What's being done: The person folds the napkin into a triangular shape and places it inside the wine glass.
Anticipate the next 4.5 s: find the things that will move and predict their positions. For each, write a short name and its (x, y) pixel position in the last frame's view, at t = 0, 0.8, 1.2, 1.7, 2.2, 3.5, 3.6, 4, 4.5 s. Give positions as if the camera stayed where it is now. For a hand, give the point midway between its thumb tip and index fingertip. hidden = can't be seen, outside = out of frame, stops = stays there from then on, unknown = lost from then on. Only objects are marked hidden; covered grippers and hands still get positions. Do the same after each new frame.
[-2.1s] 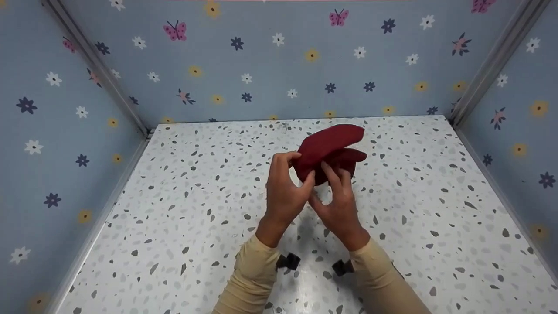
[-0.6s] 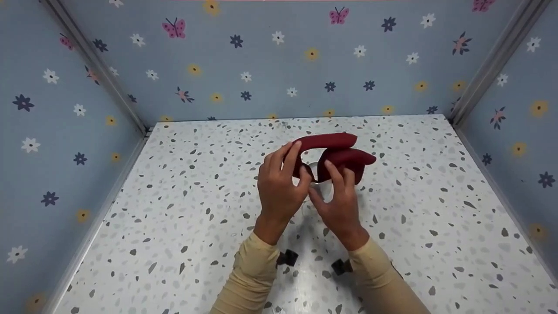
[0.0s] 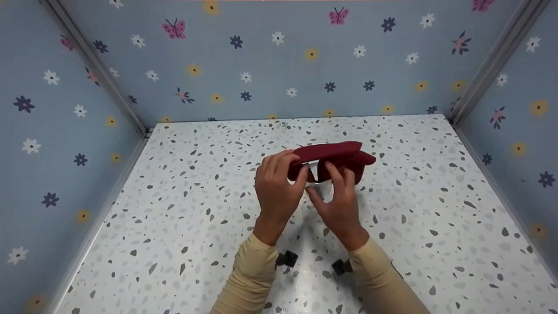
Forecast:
dark red cloth napkin: (326, 160) (325, 162) (322, 163) (320, 169) (312, 173) stops
left hand: (294, 156) (282, 160) (274, 163) (270, 164) (269, 174) (262, 173) (263, 174) stops

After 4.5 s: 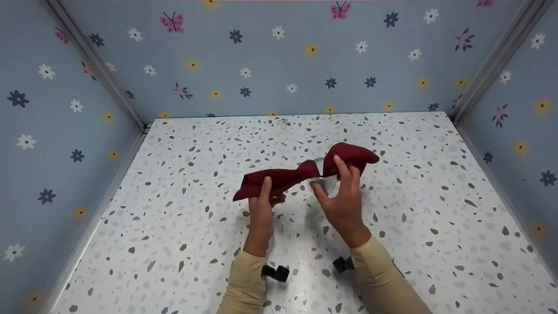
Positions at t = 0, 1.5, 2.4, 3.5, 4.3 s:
dark red cloth napkin: (310, 168) (311, 168) (312, 168) (313, 167) (326, 165)
left hand: (265, 173) (288, 193) (295, 195) (297, 172) (313, 166)

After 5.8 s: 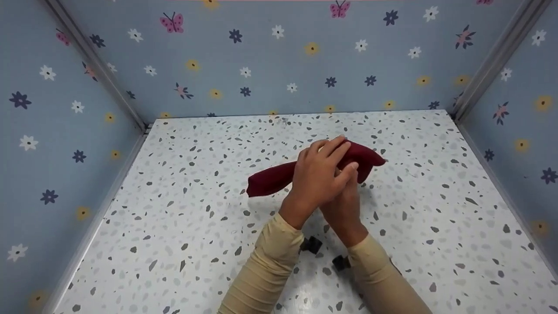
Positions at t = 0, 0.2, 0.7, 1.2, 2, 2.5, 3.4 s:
dark red cloth napkin: (321, 166) (321, 165) (321, 166) (321, 170) (323, 169) (328, 166) (332, 163)
left hand: (345, 149) (347, 150) (348, 152) (344, 154) (343, 153) (329, 151) (293, 155)

